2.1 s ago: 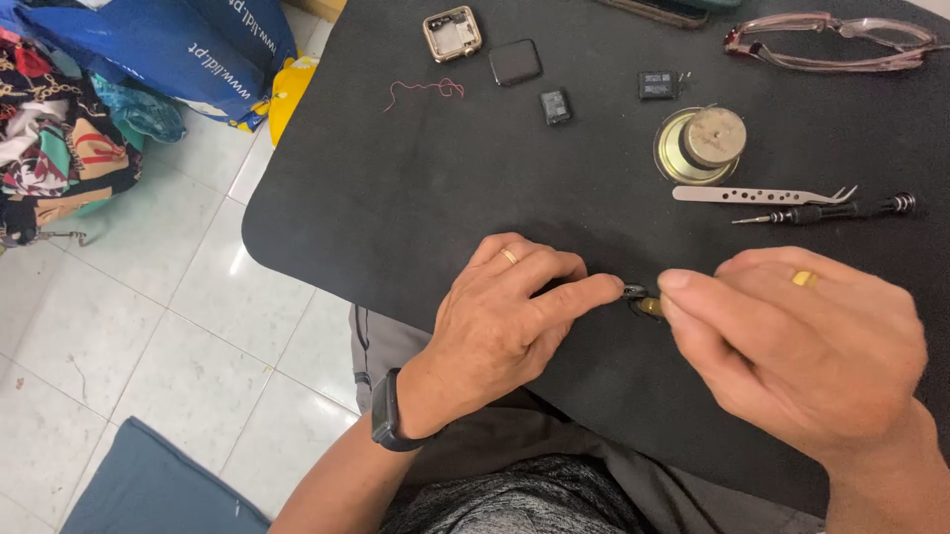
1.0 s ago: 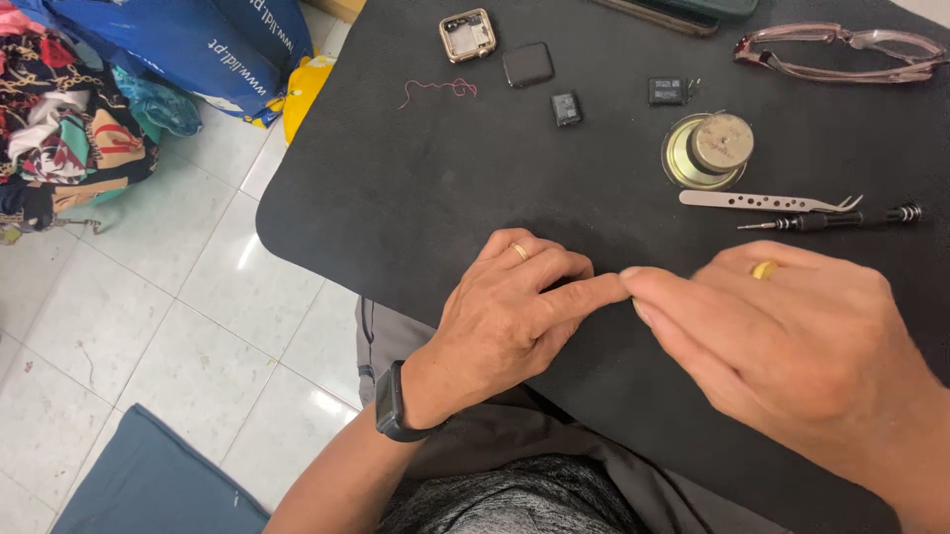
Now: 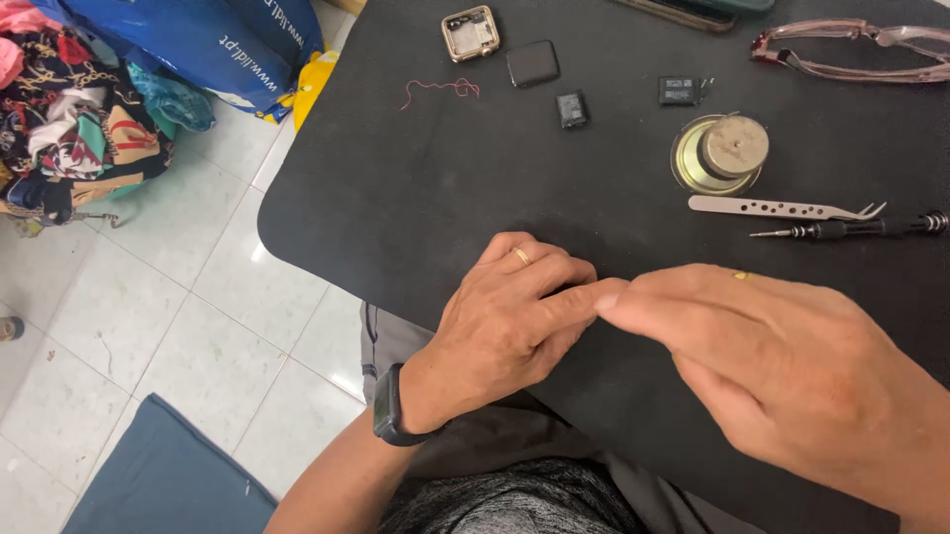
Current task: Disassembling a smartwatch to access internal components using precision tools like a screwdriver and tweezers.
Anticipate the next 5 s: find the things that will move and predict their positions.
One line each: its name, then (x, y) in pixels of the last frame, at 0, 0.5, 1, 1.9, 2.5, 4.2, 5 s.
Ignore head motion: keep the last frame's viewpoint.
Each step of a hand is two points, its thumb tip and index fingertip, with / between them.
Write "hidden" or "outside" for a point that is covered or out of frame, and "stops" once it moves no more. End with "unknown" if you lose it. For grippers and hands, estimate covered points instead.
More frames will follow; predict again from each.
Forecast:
left hand: (590, 292)/(617, 282) (592, 295)/(603, 289) (579, 293)/(596, 306) (590, 296)/(610, 294) (591, 298)/(619, 290) outside/(579, 523) (589, 303)/(598, 282)
right hand: (677, 319)/(621, 304) (647, 298)/(617, 294) (661, 315)/(608, 308) (642, 303)/(620, 302) (657, 308)/(621, 300) (715, 287)/(675, 284) (660, 295)/(643, 279)

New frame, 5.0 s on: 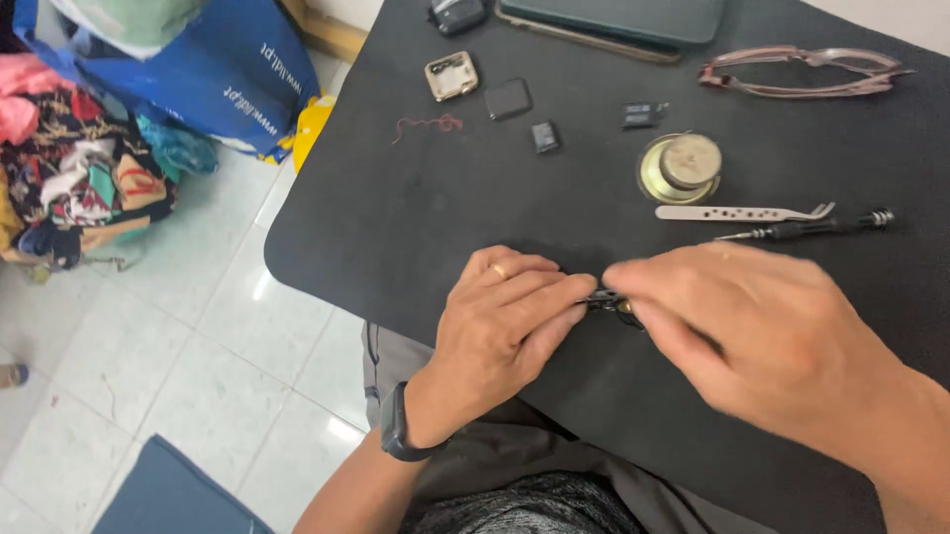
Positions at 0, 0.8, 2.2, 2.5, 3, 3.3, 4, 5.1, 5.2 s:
right hand: (643, 290)/(625, 276) (630, 282)/(627, 272) (641, 308)/(601, 305) (642, 290)/(608, 285) (628, 290)/(627, 282) (621, 296)/(624, 283) (618, 292)/(616, 281) (631, 273)/(634, 262) (643, 287)/(615, 274)

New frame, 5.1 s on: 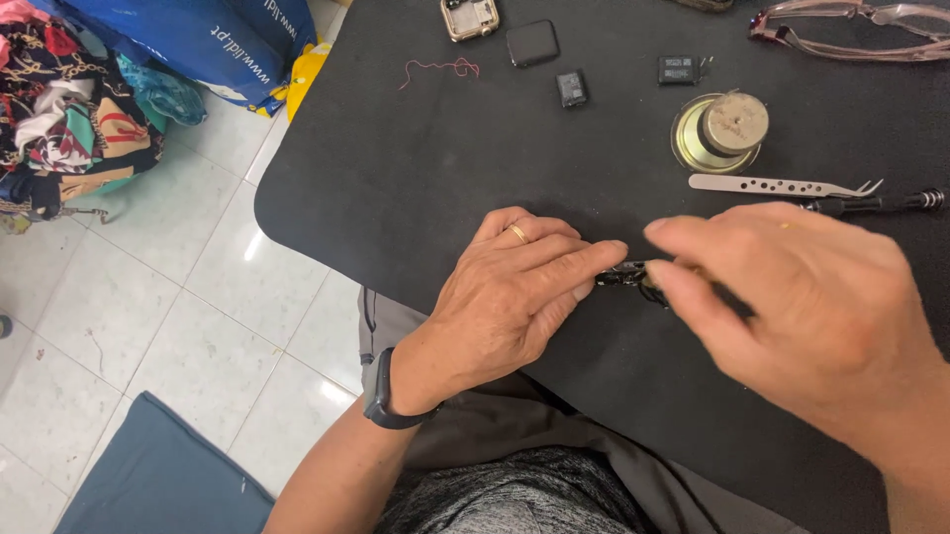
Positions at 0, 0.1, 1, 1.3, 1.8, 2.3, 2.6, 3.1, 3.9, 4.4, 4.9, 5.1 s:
opened black smartwatch body: (620, 274) (621, 276) (619, 272) (618, 276) (619, 272) (621, 272) (622, 272) (624, 272) (625, 284) (625, 303) (620, 293) (621, 294)
gold precision screwdriver: hidden (653, 281) (650, 283) (650, 286) (650, 284) (697, 274) (694, 273) (682, 281) (669, 296) (755, 267) (740, 265) (736, 267)
left hand: (587, 277)/(615, 243) (589, 277)/(617, 242) (590, 275)/(616, 241) (586, 273)/(617, 240) (589, 275)/(616, 240) (588, 274)/(614, 242) (589, 273)/(616, 241) (590, 273)/(619, 240) (610, 283)/(610, 265) (606, 293)/(613, 284) (600, 282)/(605, 276) (601, 286)/(606, 276)
right hand: (661, 247)/(667, 235) (674, 263)/(647, 248) (668, 253)/(649, 248) (664, 266)/(640, 255) (664, 256)/(644, 246) (673, 241)/(665, 235) (668, 240)/(661, 233) (672, 258)/(653, 243) (685, 290)/(671, 258) (725, 243)/(719, 214) (713, 244)/(692, 217) (714, 248)/(696, 220)

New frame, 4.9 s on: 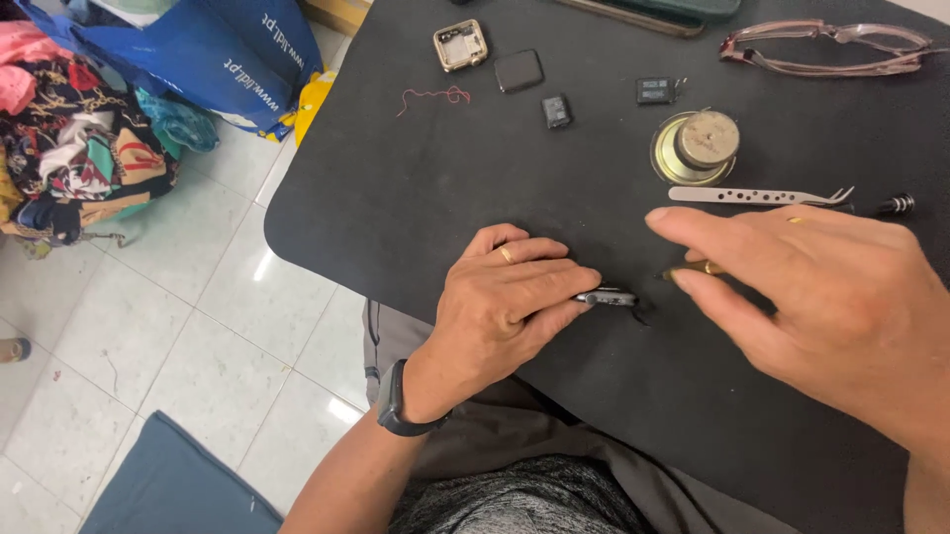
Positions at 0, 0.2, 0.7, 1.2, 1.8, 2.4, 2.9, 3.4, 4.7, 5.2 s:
opened black smartwatch body: (606, 298) (606, 299) (608, 303) (607, 275) (602, 277) (605, 277) (607, 277) (598, 274) (593, 287) (598, 281)
gold precision screwdriver: (712, 268) (709, 271) (710, 271) (724, 265) (711, 278) (696, 269) (727, 264) (645, 303) (651, 310) (656, 309)
left hand: (586, 288)/(590, 282) (588, 292)/(591, 283) (588, 293)/(595, 285) (585, 277)/(593, 245) (586, 279)/(589, 257) (584, 279)/(588, 240) (582, 277)/(587, 237) (570, 270)/(574, 214) (576, 321)/(586, 237) (575, 314)/(586, 234)
right hand: (688, 250)/(666, 225) (690, 254)/(669, 227) (684, 254)/(665, 228) (691, 241)/(686, 225) (676, 264)/(713, 232) (658, 250)/(694, 233) (743, 243)/(720, 218) (589, 294)/(619, 239) (590, 285)/(593, 259) (601, 269)/(606, 254)

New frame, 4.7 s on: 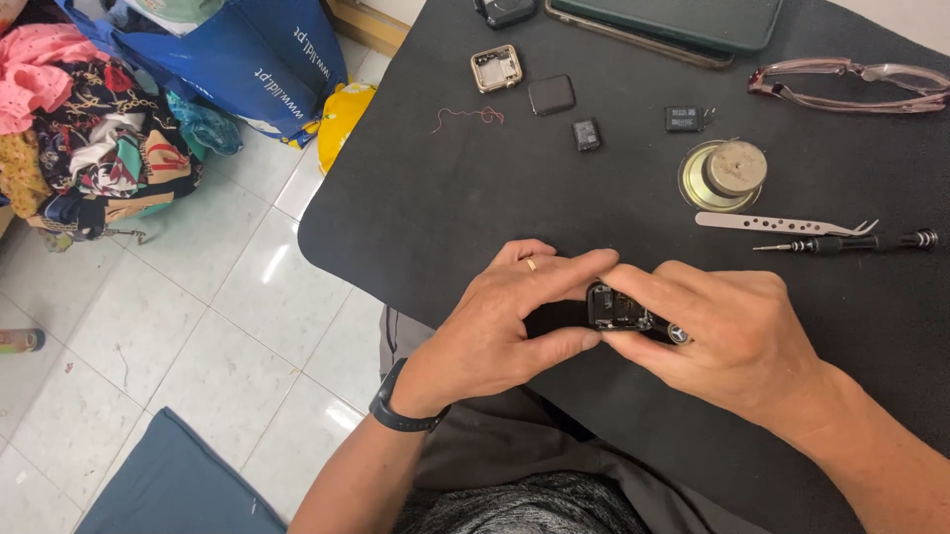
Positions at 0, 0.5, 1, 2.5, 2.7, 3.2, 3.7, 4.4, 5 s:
gold precision screwdriver: (672, 331) (678, 330) (673, 332) (840, 293) (801, 283) (763, 275) (658, 314) (643, 314) hidden
left hand: (599, 338)/(613, 257) (597, 332)/(613, 254) (586, 308)/(610, 259) (598, 292)/(612, 267) (588, 298)/(615, 274) (592, 298)/(626, 263) (594, 298)/(619, 259) (599, 299)/(622, 260) (612, 294)/(626, 263)
right hand: (612, 303)/(617, 278) (624, 288)/(630, 274) (623, 291)/(628, 271) (788, 227)/(782, 174) (772, 217)/(784, 162) (771, 251)/(783, 305) (676, 298)/(717, 348) (653, 305)/(690, 311) (617, 288)/(680, 334)

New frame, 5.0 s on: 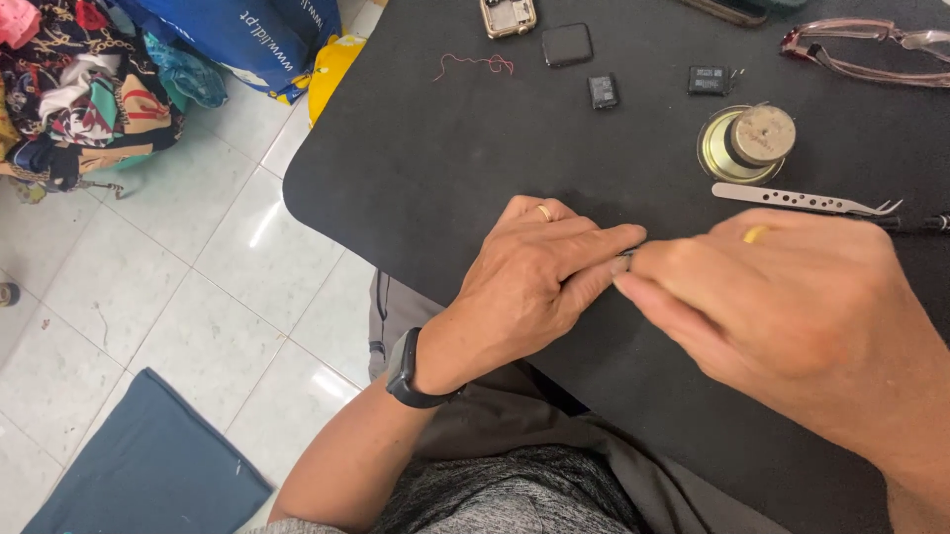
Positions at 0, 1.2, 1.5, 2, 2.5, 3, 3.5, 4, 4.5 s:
opened black smartwatch body: (628, 260) hidden hidden (619, 275) (626, 266) (632, 256) (639, 247) (648, 241) (641, 248)
left hand: (625, 265)/(640, 233) (612, 255)/(632, 254) (606, 249)/(627, 254) (613, 259)/(638, 248) (594, 249)/(642, 234) (611, 258)/(638, 233) (616, 267)/(635, 235) (605, 254)/(637, 230) (596, 249)/(636, 234)
right hand: (633, 259)/(698, 310) (624, 249)/(588, 249) (627, 239)/(566, 238) (662, 263)/(614, 226) (669, 275)/(605, 302) (659, 295)/(586, 313) (632, 289)/(589, 317) (654, 286)/(579, 306) (661, 264)/(601, 294)

